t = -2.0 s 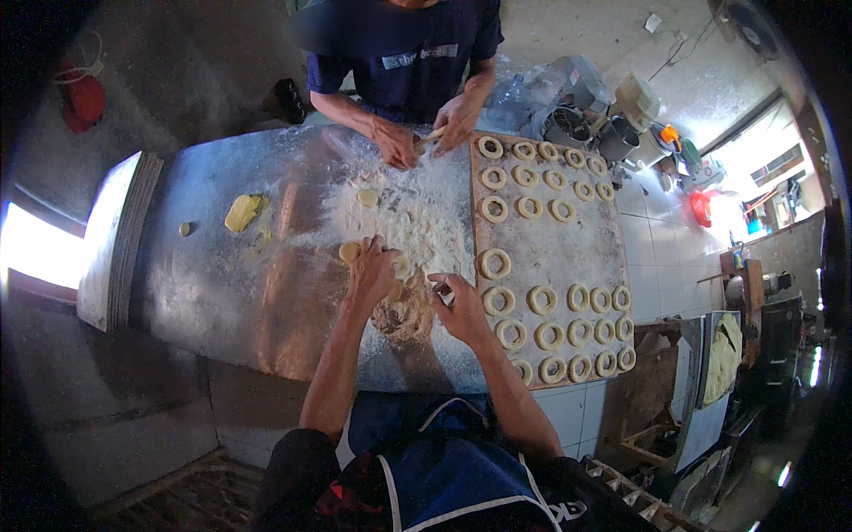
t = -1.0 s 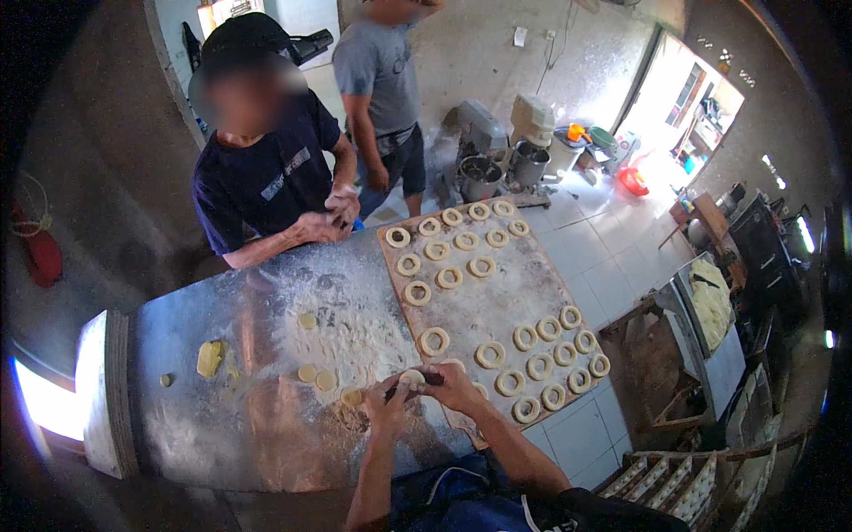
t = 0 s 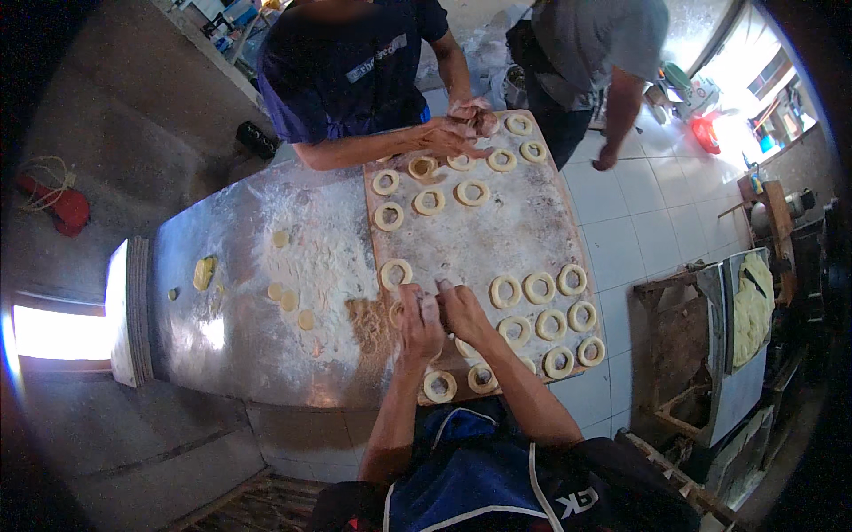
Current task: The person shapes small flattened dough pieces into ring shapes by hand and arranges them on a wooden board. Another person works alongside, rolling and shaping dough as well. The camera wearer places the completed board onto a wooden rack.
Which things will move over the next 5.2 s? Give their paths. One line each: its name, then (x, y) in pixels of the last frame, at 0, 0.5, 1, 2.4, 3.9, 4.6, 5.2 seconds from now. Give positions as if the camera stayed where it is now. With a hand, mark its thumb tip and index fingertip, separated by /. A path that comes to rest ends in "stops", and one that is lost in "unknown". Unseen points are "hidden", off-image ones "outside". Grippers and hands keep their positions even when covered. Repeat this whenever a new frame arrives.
small dough piece shaped into a ring: (437, 305) (444, 304) (434, 305) (447, 267) stops
small dough piece shaped into a ring: (305, 319) (305, 319) (305, 319) (326, 325) (409, 301) (471, 281) (499, 256)
left hand: (420, 295)/(415, 290) (422, 285)/(434, 292) (407, 287)/(421, 297) (319, 330)/(322, 322) (395, 280)/(412, 290) (456, 264)/(459, 270) (485, 245)/(476, 233)
right hand: (441, 282)/(442, 311) (449, 282)/(451, 306) (436, 292)/(439, 305) (333, 333)/(331, 316) (415, 281)/(420, 306) (469, 277)/(474, 278) (513, 269)/(523, 243)

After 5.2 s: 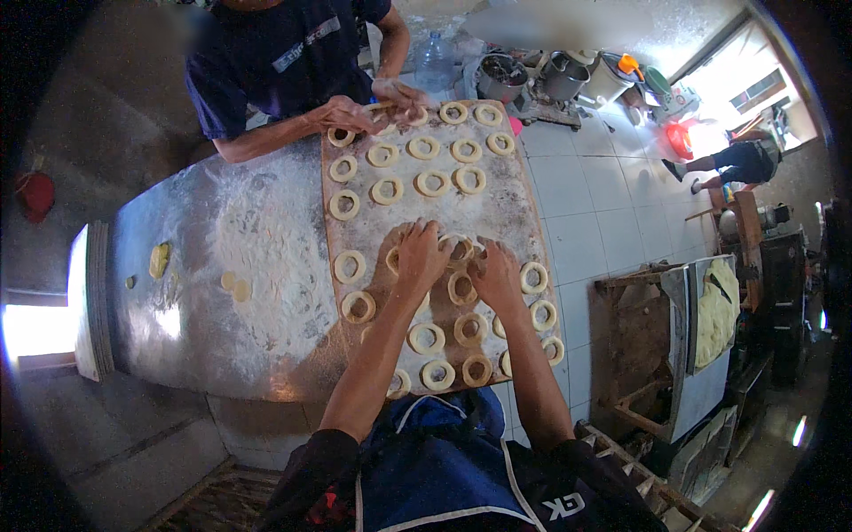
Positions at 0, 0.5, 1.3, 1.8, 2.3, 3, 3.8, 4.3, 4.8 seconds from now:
small dough piece shaped into a ring: (241, 290) (241, 290) (289, 306) (281, 315) (314, 295) (414, 280) (496, 248) stops
left hand: (444, 237)/(434, 225) (270, 286)/(255, 279) (272, 311)/(277, 303) (274, 329)/(270, 301) (301, 284)/(311, 294) (408, 269)/(409, 271) (471, 221)/(466, 212) (442, 243)/(442, 229) (396, 256)/(393, 238)
right hand: (471, 264)/(483, 238) (438, 312)/(439, 294) (285, 314)/(286, 298) (276, 303)/(277, 297) (314, 287)/(326, 309) (416, 278)/(420, 296) (515, 249)/(527, 241) (463, 253)/(465, 241) (485, 267)/(493, 245)

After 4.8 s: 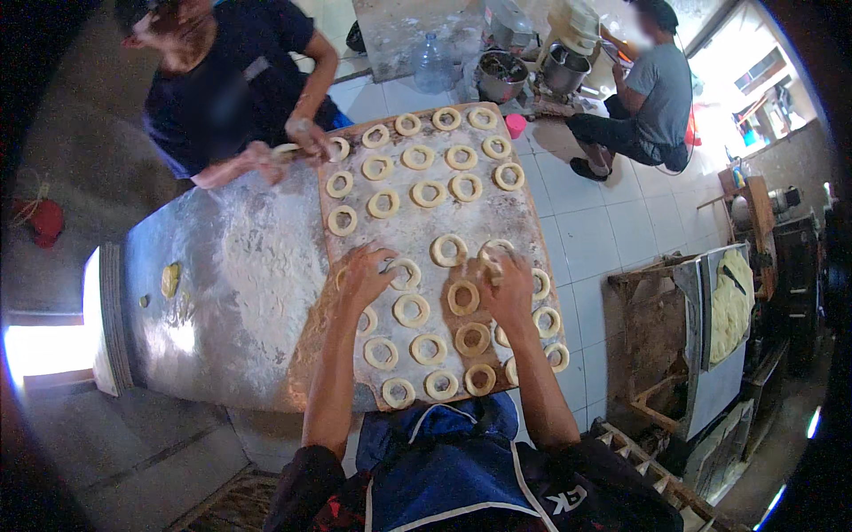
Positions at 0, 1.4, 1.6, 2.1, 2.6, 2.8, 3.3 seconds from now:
left hand: (396, 269)/(393, 251) (357, 308)/(351, 293) (357, 329)/(350, 316) (409, 335)/(407, 325) (489, 245)/(487, 224) (484, 239)/(483, 220) (482, 247)/(480, 228)
right hand: (485, 276)/(492, 254) (436, 348)/(435, 327) (417, 320)/(418, 299) (524, 313)/(538, 298) (569, 312)/(574, 300) (525, 251)/(528, 229) (524, 242)/(521, 224)

